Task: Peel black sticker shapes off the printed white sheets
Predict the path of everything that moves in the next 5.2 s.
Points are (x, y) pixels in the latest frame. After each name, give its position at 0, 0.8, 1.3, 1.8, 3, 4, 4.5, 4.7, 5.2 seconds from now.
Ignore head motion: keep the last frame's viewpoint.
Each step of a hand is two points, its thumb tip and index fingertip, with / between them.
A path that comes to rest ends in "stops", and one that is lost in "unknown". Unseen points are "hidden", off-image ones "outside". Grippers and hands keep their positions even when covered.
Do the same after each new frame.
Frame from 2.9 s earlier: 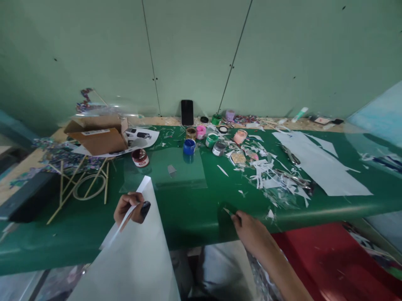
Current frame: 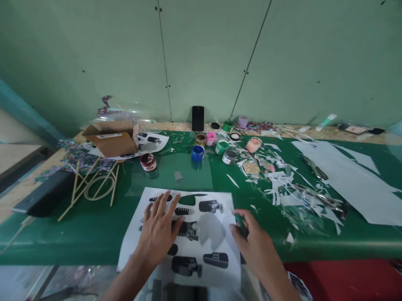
white sheet printed with black figure shapes: (181, 234) (194, 236) (198, 226) (198, 224) (172, 242) (173, 235) stops
green-handled craft knife: (241, 224) (190, 182) (196, 172) (196, 185) (220, 215) (223, 214) (227, 215) (228, 215) (234, 218)
left hand: (179, 216)/(179, 197) (194, 232)/(200, 213) (196, 227)/(204, 201) (197, 226)/(204, 207) (192, 233)/(202, 221) stops
right hand: (233, 225)/(233, 218) (188, 189)/(188, 175) (191, 175)/(188, 169) (193, 183)/(187, 184) (217, 218)/(208, 211) (229, 219)/(213, 212) (235, 223)/(216, 214) (239, 224)/(217, 214) (241, 225)/(220, 215)

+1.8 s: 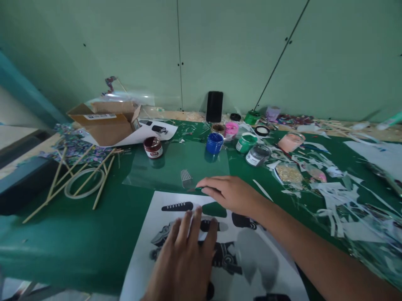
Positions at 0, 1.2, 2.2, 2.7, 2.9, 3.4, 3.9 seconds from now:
white sheet printed with black figure shapes: (207, 249) (166, 278) (168, 266) (168, 268) (167, 267) (168, 265) (168, 263)
green-handled craft knife: (207, 190) (244, 241) (248, 239) (254, 241) (255, 241) (265, 247) (275, 252)
left hand: (206, 252)/(217, 223) (198, 265)/(215, 247) (204, 265)/(215, 245) (204, 266)/(215, 244) (202, 266)/(215, 244) (200, 266)/(216, 244) (197, 264)/(216, 243)
right hand: (204, 186)/(194, 186) (239, 246)/(224, 230) (258, 250)/(232, 232) (268, 257)/(236, 235) (274, 259)/(238, 236) (278, 262)/(242, 238) (293, 268)/(253, 244)

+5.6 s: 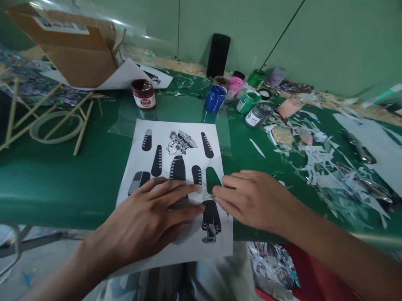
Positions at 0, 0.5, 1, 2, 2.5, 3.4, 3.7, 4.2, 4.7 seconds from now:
white sheet printed with black figure shapes: (177, 184) (176, 182) (176, 182) (178, 180) (203, 181) (203, 177) stops
green-handled craft knife: (217, 196) (216, 195) (222, 196) (215, 190) (212, 200) (223, 177) (220, 174) stops
left hand: (186, 219)/(204, 211) (187, 216)/(203, 211) (186, 215)/(204, 210) (156, 218)/(186, 209) (168, 193)/(177, 184) (169, 188)/(178, 184) stops
right hand: (219, 195)/(223, 200) (222, 194)/(225, 199) (232, 198)/(233, 205) (211, 200)/(205, 190) (213, 201)/(201, 196) (194, 190)/(199, 194) (190, 189)/(198, 193) (190, 190)/(197, 193) (194, 189)/(198, 192)

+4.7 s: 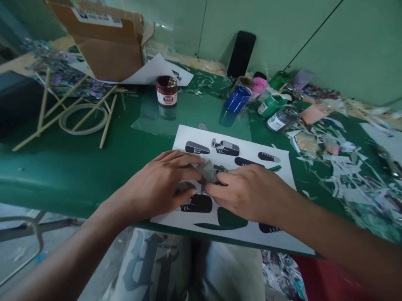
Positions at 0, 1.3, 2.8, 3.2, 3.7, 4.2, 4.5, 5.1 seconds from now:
white sheet printed with black figure shapes: (227, 178) (225, 178) (250, 185) (253, 184) (256, 186) (244, 178) (237, 173) (233, 171)
green-handled craft knife: (246, 176) (260, 197) (255, 199) (249, 196) (250, 195) (284, 229) (284, 241) (265, 230)
left hand: (191, 187)/(202, 184) (192, 189)/(203, 184) (205, 217)/(210, 206) (210, 217)/(213, 212) (211, 214)/(209, 214) (209, 213)/(216, 209) (212, 215)/(217, 216) (214, 214)/(218, 218)
right hand: (217, 189)/(219, 193) (224, 197)/(223, 200) (243, 194)/(239, 194) (243, 195)/(238, 195) (242, 195)/(238, 193) (243, 229)/(233, 218) (252, 232)/(239, 214) (243, 225)/(233, 211)

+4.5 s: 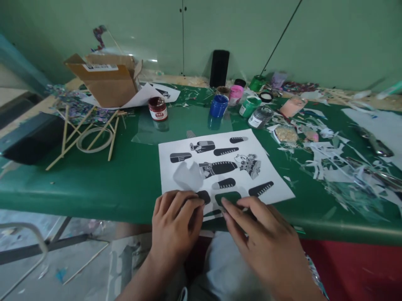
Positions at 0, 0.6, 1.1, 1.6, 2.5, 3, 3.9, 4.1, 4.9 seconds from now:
green-handled craft knife: (254, 217) (243, 211) (243, 211) (242, 191) (228, 185) (230, 185) (236, 184) (236, 183) (227, 183)
left hand: (200, 204)/(203, 204) (201, 204)/(205, 206) (191, 208)/(199, 208) (188, 202)/(196, 196) (188, 213)/(194, 207) (189, 213)/(195, 207) (189, 212)/(194, 206) (189, 212)/(195, 206) (190, 217)/(199, 209)
right hand: (230, 212)/(221, 201) (224, 209)/(219, 200) (224, 210)/(218, 201) (232, 188)/(225, 185) (202, 190)/(203, 194) (204, 191)/(203, 195) (211, 192)/(207, 196) (210, 191)/(209, 195) (200, 189)/(202, 192)

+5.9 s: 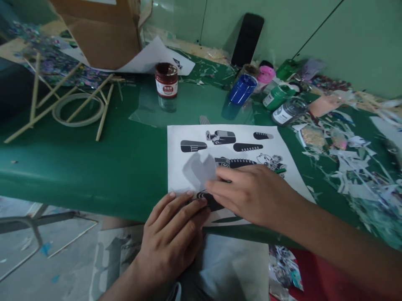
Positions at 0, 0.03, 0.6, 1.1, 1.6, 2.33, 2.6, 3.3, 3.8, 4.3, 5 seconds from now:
white sheet printed with black figure shapes: (230, 167) (230, 167) (230, 167) (229, 167) (229, 169) (229, 182) (229, 181) (230, 180) stops
green-handled craft knife: (239, 177) (240, 177) (255, 182) (259, 212) (260, 204) (223, 164) (218, 162) (212, 159) (207, 155) (214, 155) (225, 160)
left hand: (198, 222)/(210, 215) (198, 222)/(210, 215) (197, 222)/(210, 214) (198, 222)/(210, 213) (195, 225)/(205, 216) (180, 221)/(194, 213) (181, 220)/(194, 211) stops
right hand: (216, 188)/(213, 190) (217, 187)/(213, 189) (225, 189)/(223, 196) (225, 201)/(224, 209) (223, 196)/(221, 198) (208, 182)/(196, 191) (207, 180)/(192, 190) (204, 179)/(192, 191) (200, 180)/(191, 189) (203, 180)/(195, 188) (207, 181)/(200, 188)

